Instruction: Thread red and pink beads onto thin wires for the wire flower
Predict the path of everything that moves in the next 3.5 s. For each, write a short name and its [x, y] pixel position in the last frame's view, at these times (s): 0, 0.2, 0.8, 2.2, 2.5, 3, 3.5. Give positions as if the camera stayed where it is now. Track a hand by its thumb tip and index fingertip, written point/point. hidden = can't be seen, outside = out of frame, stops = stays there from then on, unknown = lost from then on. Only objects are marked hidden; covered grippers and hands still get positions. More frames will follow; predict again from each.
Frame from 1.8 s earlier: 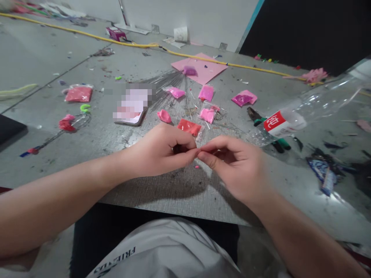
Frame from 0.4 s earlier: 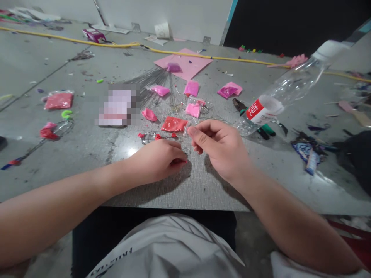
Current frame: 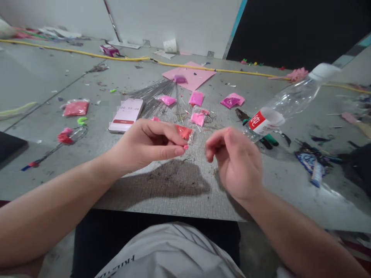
small pink clay bead: [185, 147] [187, 147] [187, 149] [191, 152] [191, 153] stops
left hand: [187, 154]/[187, 151] [187, 153]/[186, 149] [188, 156]/[187, 150] [191, 160]/[192, 152] [190, 161]/[190, 153] [189, 161]/[191, 155] [186, 162]/[195, 154]
right hand: [227, 131]/[209, 148] [213, 156]/[193, 171] [195, 161]/[186, 171] [192, 158]/[187, 170] [192, 157]/[187, 172] [190, 160]/[186, 172] [189, 165]/[184, 172]

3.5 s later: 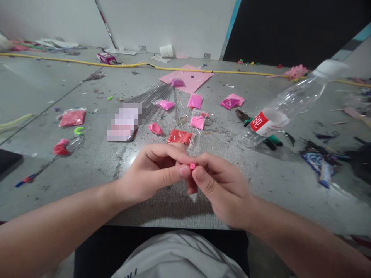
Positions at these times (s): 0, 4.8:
left hand: [188, 173]/[198, 165] [176, 135]/[176, 135]

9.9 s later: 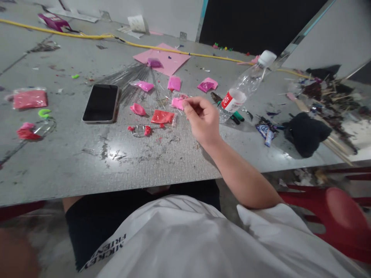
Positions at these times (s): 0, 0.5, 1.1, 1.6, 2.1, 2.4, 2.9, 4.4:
right hand: [184, 103]/[184, 105] [184, 103]/[183, 105] [179, 111]/[179, 111] [178, 115]/[176, 116] [178, 116]/[176, 118] [178, 116]/[176, 118] [178, 117]/[176, 119] [176, 119]/[174, 123]

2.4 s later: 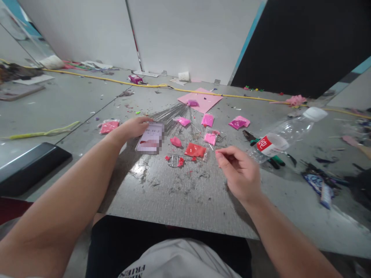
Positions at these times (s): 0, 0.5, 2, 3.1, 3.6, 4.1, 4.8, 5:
small pink clay bead: hidden hidden hidden [222, 153] [211, 159] [208, 162] [206, 165] [206, 165]
wire frame with red clay pieces: [177, 161] [177, 161] [179, 162] [184, 155] [196, 156] [196, 159] [198, 163] [198, 164]
right hand: [218, 156]/[216, 157] [218, 156]/[216, 158] [217, 159]/[215, 162] [221, 157]/[218, 157] [212, 163]/[210, 163] [209, 166]/[207, 165] [209, 169]/[205, 165] [208, 170]/[205, 166]

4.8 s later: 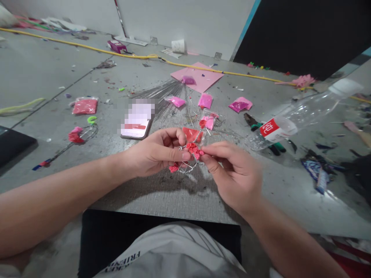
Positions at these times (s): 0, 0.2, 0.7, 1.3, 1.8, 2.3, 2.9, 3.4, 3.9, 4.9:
wire frame with red clay pieces: [191, 151] [190, 152] [190, 152] [191, 153] [191, 154] [190, 147] [184, 172] [183, 168] stops
pink clay lump: [170, 133] [170, 133] [170, 133] [170, 133] [170, 133] [170, 133] [170, 133] [169, 133] [189, 139] [190, 142]
left hand: [190, 159]/[182, 146] [192, 159]/[181, 146] [191, 156]/[180, 144] [192, 159]/[181, 147] [194, 162]/[182, 148] [194, 154]/[178, 144] [179, 173]/[172, 162] [175, 138]/[172, 128] [187, 143]/[189, 139] [191, 144]/[192, 143]
right hand: [204, 158]/[199, 154] [203, 159]/[200, 155] [204, 161]/[200, 155] [200, 156]/[198, 156] [200, 157]/[199, 161] [203, 158]/[198, 152] [219, 147]/[214, 148] [212, 148]/[207, 150] [201, 145]/[199, 138] [185, 154]/[191, 135]

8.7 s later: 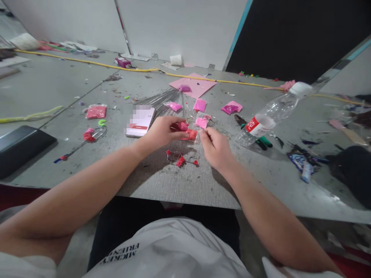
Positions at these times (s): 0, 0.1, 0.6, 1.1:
left hand: [190, 135]/[186, 127] [189, 134]/[189, 126] [188, 140]/[191, 129] [183, 154]/[185, 143]
right hand: [201, 132]/[205, 143] [197, 134]/[198, 140] [197, 138]/[197, 143] [196, 140]/[195, 142]

